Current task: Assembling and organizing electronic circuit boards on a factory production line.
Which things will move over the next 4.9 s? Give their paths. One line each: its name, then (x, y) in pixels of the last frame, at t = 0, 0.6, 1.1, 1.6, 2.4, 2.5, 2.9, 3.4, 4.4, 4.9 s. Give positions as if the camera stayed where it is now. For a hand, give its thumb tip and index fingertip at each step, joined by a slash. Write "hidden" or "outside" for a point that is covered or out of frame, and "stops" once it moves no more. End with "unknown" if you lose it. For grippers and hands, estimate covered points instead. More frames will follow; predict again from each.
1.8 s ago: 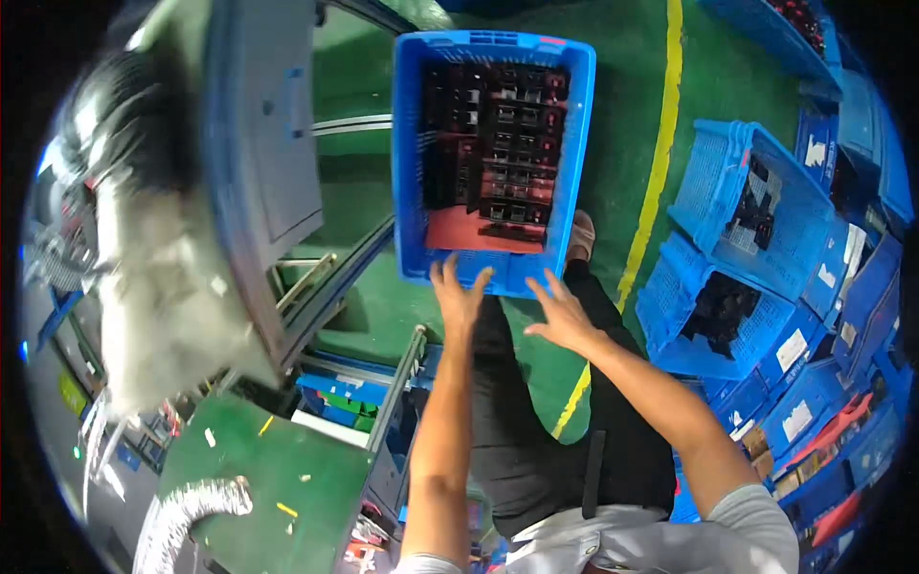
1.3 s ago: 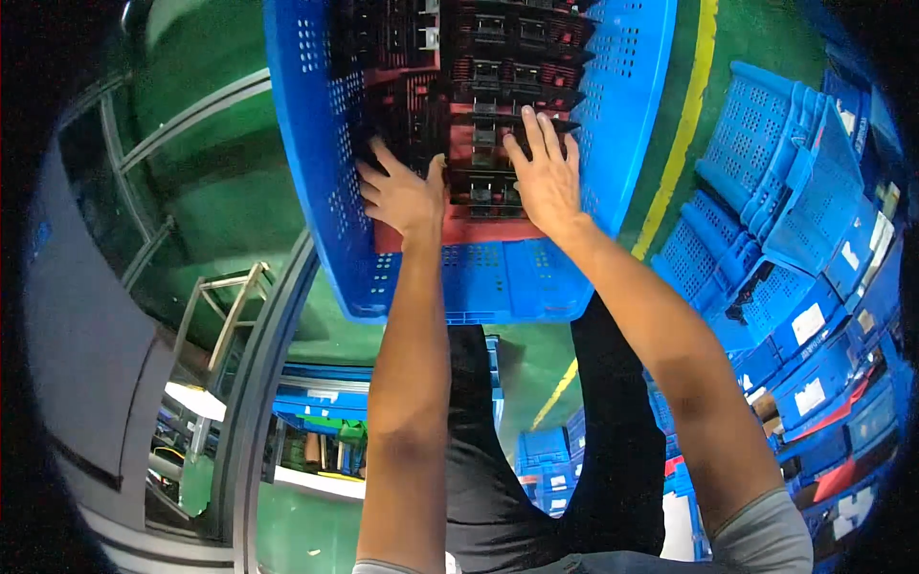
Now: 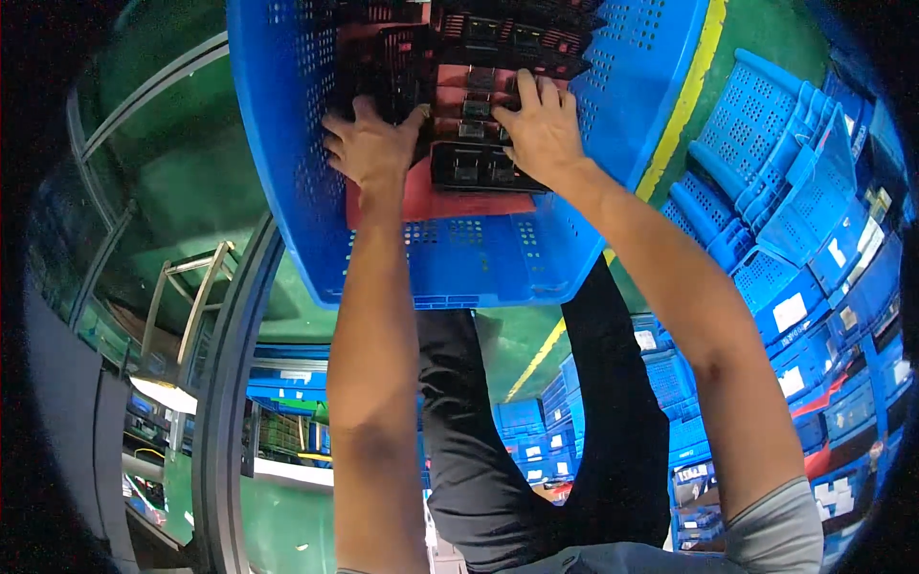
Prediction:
stack of black socket panels: (385, 90) (382, 140) (340, 171) outside hidden hidden hidden hidden hidden hidden
stack of black socket panels: (495, 105) (482, 144) (573, 191) (788, 418) hidden hidden hidden hidden hidden hidden
left hand: (421, 118)/(361, 99) (403, 114)/(339, 105) (394, 209)/(330, 168) outside unknown
right hand: (510, 147)/(497, 111) (499, 154)/(491, 117) (580, 225)/(593, 148) (773, 531)/(792, 477) unknown

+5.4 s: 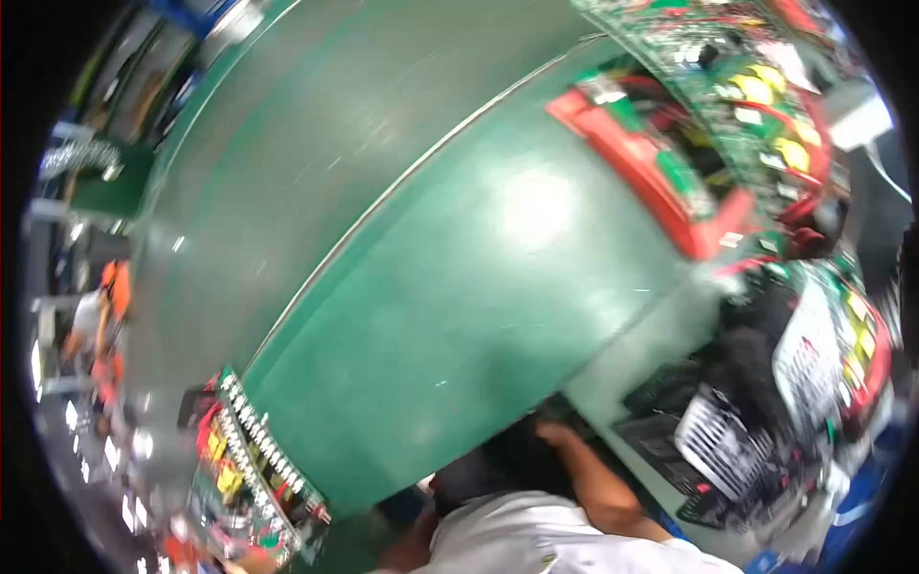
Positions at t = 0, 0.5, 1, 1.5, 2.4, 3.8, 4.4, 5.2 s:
green circuit board with red wires: (725, 86) (725, 86) (725, 86) (725, 86) (741, 44) hidden (432, 338) (398, 358)
left hand: (454, 512)/(455, 511) (416, 479)/(413, 480) (429, 464)/(426, 462) (483, 490)/(492, 472) (824, 94)/(790, 52) unknown
right hand: (531, 414)/(533, 415) (564, 521)/(569, 515) (536, 407)/(542, 406) (529, 386)/(536, 387) (631, 555)/(563, 490) (738, 519)/(770, 503) (622, 522)/(639, 502) (372, 509)/(342, 434)

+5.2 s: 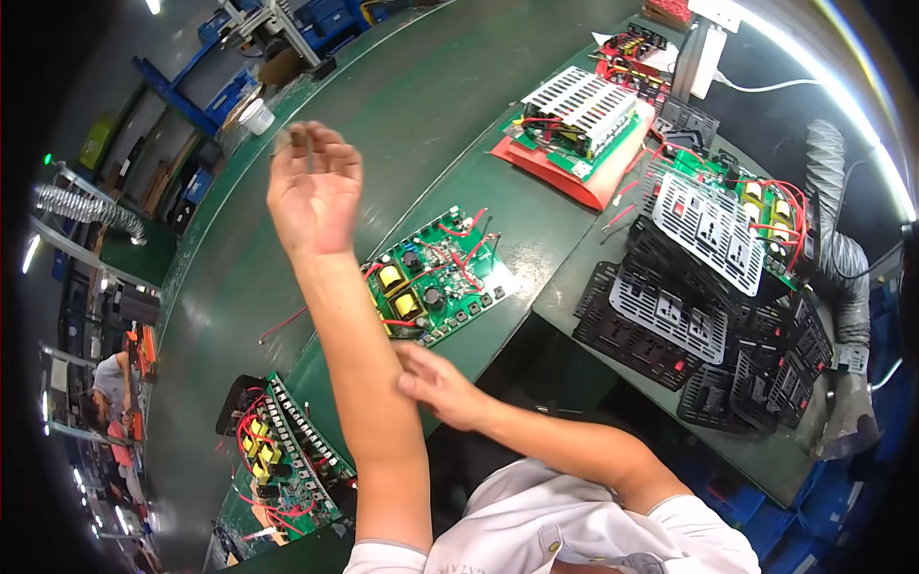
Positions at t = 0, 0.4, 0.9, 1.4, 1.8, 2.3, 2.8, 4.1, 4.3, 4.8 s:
green circuit board with red wires: (419, 284) (419, 284) (404, 298) (390, 304) (390, 304) (390, 304) (395, 297) stops
black slotted socket panel: hidden hidden (692, 218) (683, 204) (595, 221) (556, 220) (514, 193) (487, 211) stops
left hand: (284, 143)/(300, 129) (426, 216)/(421, 186) (421, 273)/(415, 264) (371, 242)/(367, 222) (569, 366)/(567, 334) (582, 349)/(581, 309) (397, 260)/(393, 242) (450, 258)/(451, 240) (420, 209)/(423, 207) (401, 205)/(403, 199)
right hand: (399, 383)/(378, 344) (393, 486)/(384, 509) (696, 271)/(697, 200) (723, 251)/(712, 219) (628, 231)/(634, 206) (582, 197)/(584, 182) (533, 178)/(511, 177) (505, 200)/(490, 194) (509, 195)/(492, 184) (504, 201)/(488, 193)

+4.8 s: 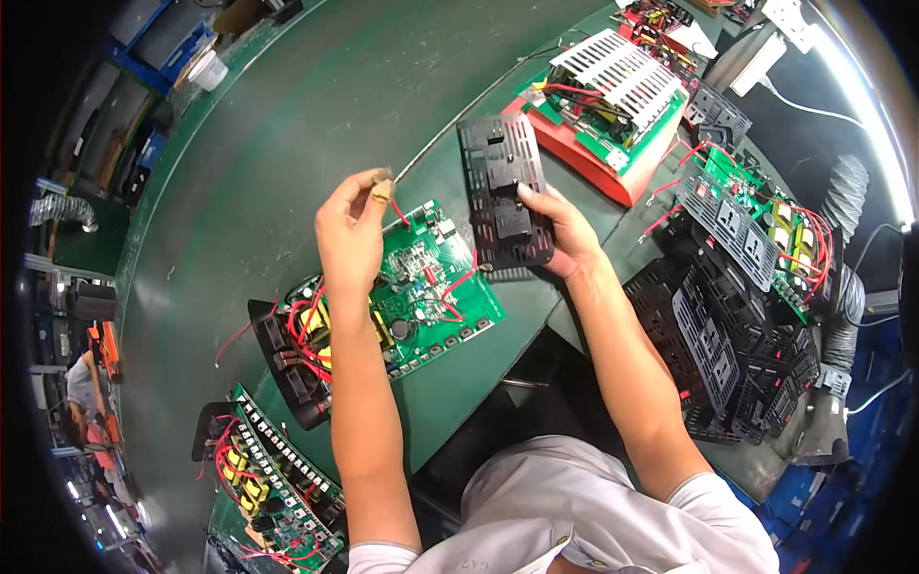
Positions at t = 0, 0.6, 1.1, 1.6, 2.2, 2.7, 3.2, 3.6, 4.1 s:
black slotted socket panel: (505, 194) (511, 189) (535, 168) (511, 176) (486, 189) (483, 190) (482, 196) (487, 194) (492, 193)
left hand: (385, 184)/(388, 175) (417, 197)/(413, 185) (365, 202)/(367, 192) (424, 192)/(420, 179) (444, 200)/(443, 183) (447, 206)/(445, 190) (421, 219)/(415, 191) (365, 221)/(357, 182) (305, 253)/(298, 220)
right hand: (524, 187)/(498, 169) (538, 183)/(495, 168) (551, 178)/(516, 153) (515, 201)/(498, 174) (489, 226)/(484, 162) (487, 239)/(480, 166) (478, 224)/(471, 178) (486, 213)/(475, 177) (488, 212)/(478, 179)

